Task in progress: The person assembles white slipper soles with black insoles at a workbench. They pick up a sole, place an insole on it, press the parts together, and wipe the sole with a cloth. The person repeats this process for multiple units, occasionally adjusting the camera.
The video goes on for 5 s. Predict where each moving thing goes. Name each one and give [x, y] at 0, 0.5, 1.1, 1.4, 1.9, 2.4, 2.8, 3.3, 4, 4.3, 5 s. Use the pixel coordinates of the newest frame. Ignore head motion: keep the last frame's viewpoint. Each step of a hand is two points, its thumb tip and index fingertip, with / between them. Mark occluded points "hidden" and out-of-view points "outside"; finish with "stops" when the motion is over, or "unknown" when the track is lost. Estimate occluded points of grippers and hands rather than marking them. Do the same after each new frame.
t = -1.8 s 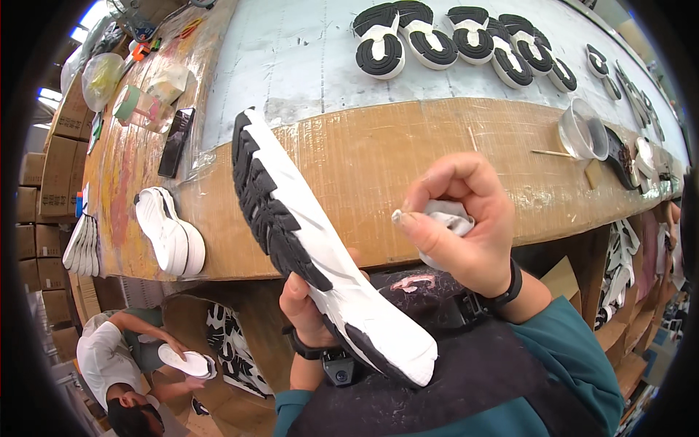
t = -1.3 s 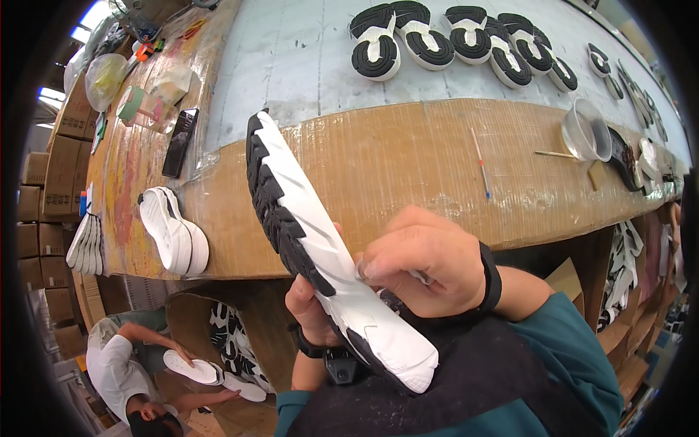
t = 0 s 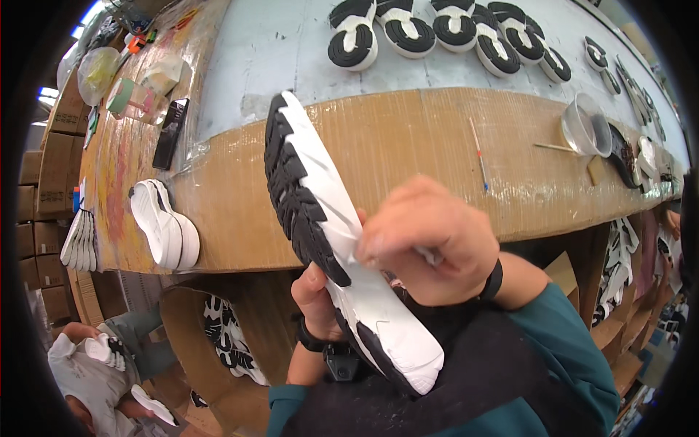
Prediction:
white sole with black tread: [341, 251] [335, 257] [337, 258] [339, 259] [343, 247] [324, 239] [287, 237] [170, 378] hidden hidden hidden
small white cloth: [429, 256] [413, 262] [431, 259] [432, 266] [414, 254] [502, 202] [536, 169] [555, 176] stops
pair of white soles with black tread: [380, 29] [380, 29] [380, 29] [380, 29] [380, 29] [380, 29] [380, 29] [380, 29] [380, 29] outside outside
left hand: [299, 281]/[341, 214] [297, 281]/[330, 217] [289, 273]/[337, 207] [284, 270]/[344, 205] [310, 246]/[353, 221] [279, 235]/[316, 203] [234, 231]/[267, 201] [167, 393]/[148, 374] [300, 84]/[275, 50] [327, 82]/[314, 46] [281, 133]/[317, 110]
right hand: [375, 239]/[378, 245] [370, 257]/[369, 255] [391, 273]/[393, 263] [387, 282]/[396, 266] [380, 246]/[380, 232] [484, 187]/[483, 164] [548, 164]/[558, 150] [530, 146]/[532, 130] [351, 62]/[351, 15] [343, 74]/[350, 37] [395, 153]/[357, 67]

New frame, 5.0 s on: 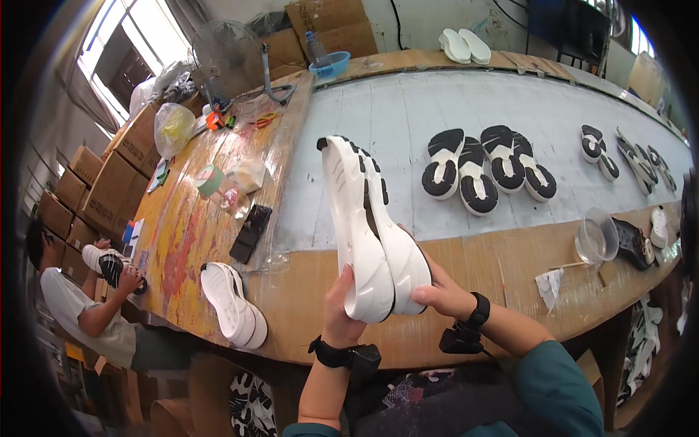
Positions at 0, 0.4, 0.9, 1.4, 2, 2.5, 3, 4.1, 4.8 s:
pair of white soles with black tread: [369, 227] [393, 245] [391, 262] [444, 259] [433, 275] [434, 260] [426, 280] [261, 397] [261, 397]
left hand: [345, 270]/[370, 256] [362, 276]/[388, 265] [367, 306]/[393, 291] [437, 348]/[419, 302] [408, 333]/[411, 286] [426, 353]/[394, 298] [419, 367]/[386, 312] [224, 377]/[227, 355] [335, 261]/[334, 254]
right hand: [413, 296]/[397, 230] [431, 296]/[418, 255] [438, 354]/[430, 278] [459, 303]/[444, 283] [464, 297]/[436, 291] [448, 306]/[428, 298] [439, 310]/[417, 306] [405, 380]/[382, 360] [397, 347]/[381, 342]

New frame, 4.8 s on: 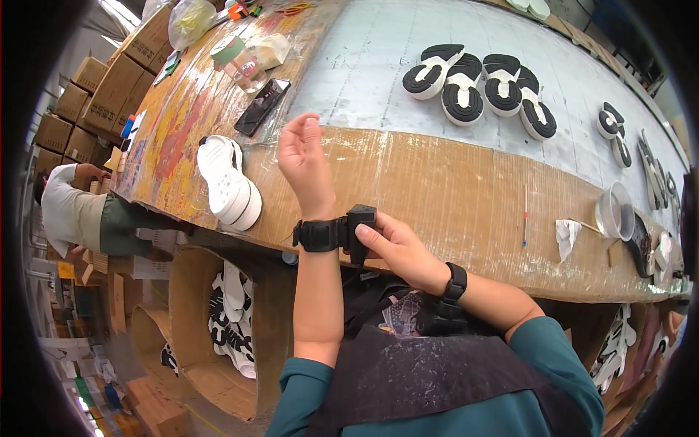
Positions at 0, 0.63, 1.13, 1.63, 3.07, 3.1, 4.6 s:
left hand: [312, 121]/[313, 116] [374, 134]/[369, 125] [336, 139]/[342, 137] [376, 132]/[390, 128] [379, 152]/[385, 151] [383, 154]/[388, 153] [500, 223]/[483, 192]
right hand: [360, 228]/[346, 223] [372, 224]/[357, 225] [392, 206]/[370, 210] [406, 210]/[365, 217] [476, 146]/[465, 143] [480, 143]/[470, 139] [481, 106]/[471, 104]

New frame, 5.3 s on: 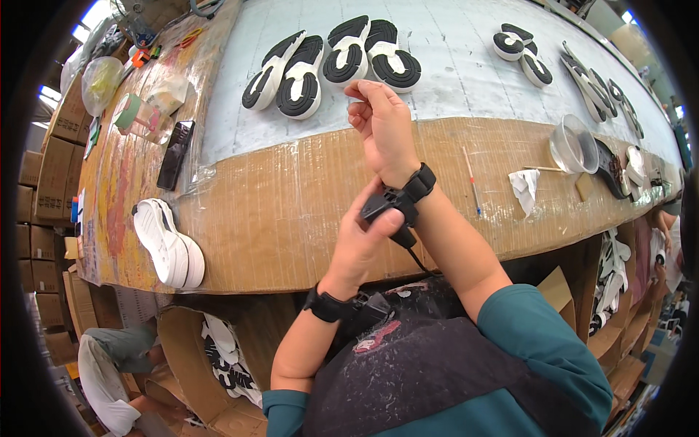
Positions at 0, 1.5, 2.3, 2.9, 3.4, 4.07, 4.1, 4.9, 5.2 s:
pair of white soles with black tread: [286, 74] [280, 70] [294, 69] [289, 120] [300, 190] [296, 225] [296, 224] [391, 175] [385, 191]
left hand: [394, 209]/[385, 177] [268, 100]/[247, 88] [223, 123]/[251, 105] [280, 241]/[291, 189] [247, 219]/[282, 191] [253, 222]/[308, 181] [254, 224]/[309, 182] [393, 303]/[352, 194] [360, 285]/[333, 188]
right hand: [365, 86]/[356, 87] [278, 127]/[288, 83] [409, 39]/[364, 37] [479, 166]/[378, 108] [463, 248]/[381, 158] [422, 309]/[352, 216] [422, 310]/[354, 218] [420, 186]/[383, 172] [412, 180]/[374, 177]

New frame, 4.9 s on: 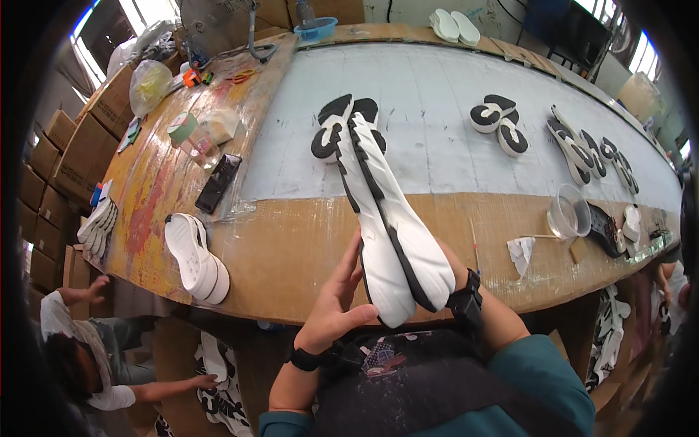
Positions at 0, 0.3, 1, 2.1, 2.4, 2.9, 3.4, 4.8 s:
pair of white soles with black tread: [388, 224] [383, 236] [417, 287] stops
pair of white soles with black tread: [347, 122] [347, 122] [347, 122] [361, 153] [354, 193] [377, 207] [460, 189] [430, 259]
left hand: [379, 310]/[359, 235] [357, 291]/[346, 231] [305, 200]/[296, 176] [322, 212]/[348, 194] [337, 254]/[361, 233] [370, 293]/[367, 247] [429, 311]/[414, 241] [374, 304]/[376, 290]
right hand: [408, 234]/[384, 224] [403, 230]/[377, 227] [410, 250]/[397, 224] [418, 236]/[397, 146] [431, 310]/[417, 199] [434, 273]/[445, 177] [466, 249]/[445, 220] [439, 187]/[449, 170]

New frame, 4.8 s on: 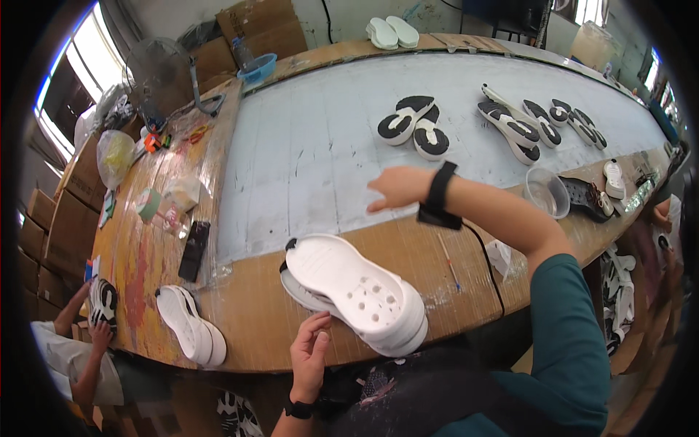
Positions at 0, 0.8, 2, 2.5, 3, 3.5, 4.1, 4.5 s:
pair of white soles with black tread: [415, 126] [425, 123] [236, 323] [286, 309] [353, 198] [424, 249] [394, 270] [389, 291]
left hand: [327, 334]/[328, 320] [325, 325]/[322, 324] [249, 296]/[282, 230] [284, 289]/[316, 249] [369, 356]/[282, 240] [419, 343]/[361, 242] [370, 341]/[364, 294] [342, 286]/[359, 257]
right hand: [370, 213]/[380, 192] [423, 153]/[425, 127] [442, 363]/[384, 262] [370, 280]/[319, 185] [476, 231]/[420, 186] [452, 230]/[415, 209] [393, 194]/[382, 225] [416, 189]/[395, 239]

